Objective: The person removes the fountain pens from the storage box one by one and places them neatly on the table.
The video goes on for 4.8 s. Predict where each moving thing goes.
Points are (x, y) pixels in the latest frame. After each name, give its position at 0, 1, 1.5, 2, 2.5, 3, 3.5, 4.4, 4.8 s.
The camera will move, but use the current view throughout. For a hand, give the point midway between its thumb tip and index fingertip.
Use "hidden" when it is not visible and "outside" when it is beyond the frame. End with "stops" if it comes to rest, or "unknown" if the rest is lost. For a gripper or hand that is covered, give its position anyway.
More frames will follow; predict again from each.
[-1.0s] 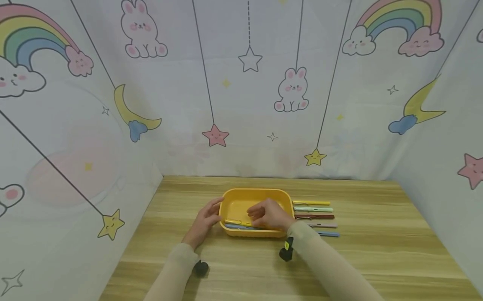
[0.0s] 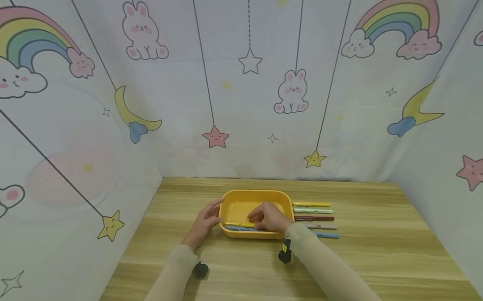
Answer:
yellow fountain pen: (244, 224) (245, 223) (247, 215) (250, 211) (254, 207) (259, 204) (273, 205) (298, 210) (309, 216)
right hand: (246, 222) (247, 218) (250, 212) (252, 208) (255, 205) (261, 203) (275, 204) (300, 210) (311, 215)

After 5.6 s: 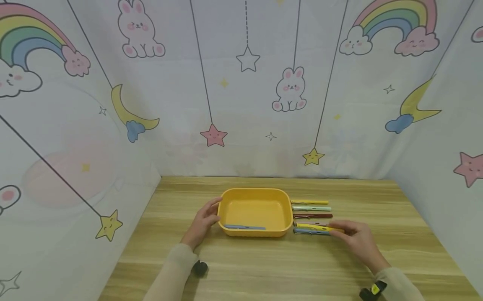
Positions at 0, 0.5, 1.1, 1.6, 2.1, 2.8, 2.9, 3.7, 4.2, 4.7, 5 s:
yellow fountain pen: (320, 227) (320, 237) (318, 240) (319, 241) (319, 239) (330, 241) stops
right hand: (322, 226) (322, 234) (318, 238) (318, 239) (319, 238) (318, 235) (315, 232) (291, 202) (272, 197) (257, 200) (251, 202)

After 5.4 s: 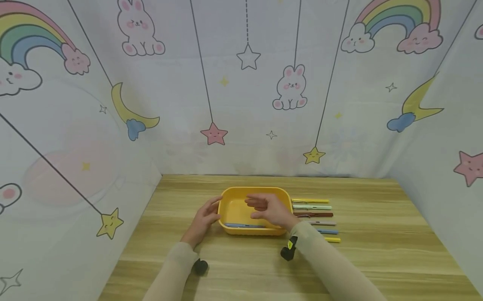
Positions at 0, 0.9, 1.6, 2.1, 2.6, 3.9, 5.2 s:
blue fountain pen: (245, 226) (245, 226) (245, 225) (247, 224) (248, 219) (255, 206) (283, 204)
right hand: (245, 204) (244, 219) (246, 218) (248, 219) (250, 215) (257, 203) (285, 203)

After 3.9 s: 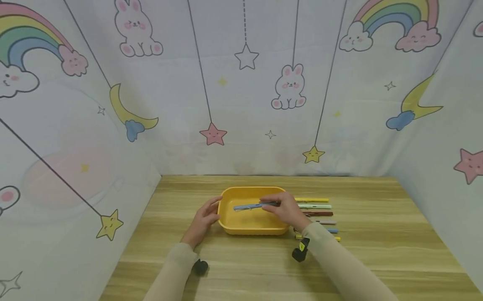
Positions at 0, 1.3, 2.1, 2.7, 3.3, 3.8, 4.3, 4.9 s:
blue fountain pen: (255, 206) (282, 204) (303, 212) (314, 223) (318, 237) (319, 245) (319, 248) (318, 249)
right hand: (257, 203) (285, 202) (305, 210) (317, 221) (322, 233) (321, 240) (321, 244) (320, 246)

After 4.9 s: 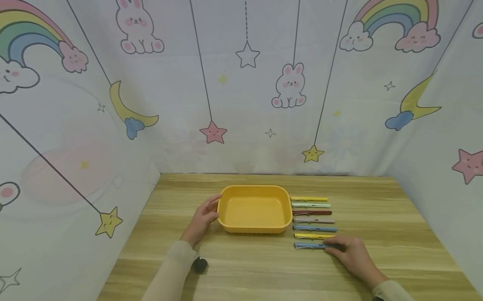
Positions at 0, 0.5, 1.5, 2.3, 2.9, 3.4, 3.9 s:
blue fountain pen: (318, 246) (318, 246) (338, 247) stops
right hand: (319, 244) (319, 244) (322, 227) (301, 203) (277, 199) (258, 200) (248, 214)

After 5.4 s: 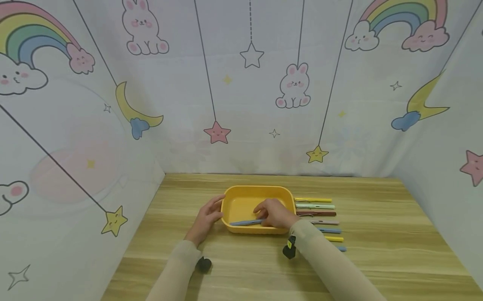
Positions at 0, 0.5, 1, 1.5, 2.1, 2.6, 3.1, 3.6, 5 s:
blue fountain pen: (250, 222) (250, 218) (251, 208) (252, 203) (256, 200) (260, 200) (264, 201) (269, 204) (300, 219)
right hand: (254, 217) (253, 212) (254, 203) (256, 201) (259, 200) (262, 198) (267, 199) (274, 199) (306, 215)

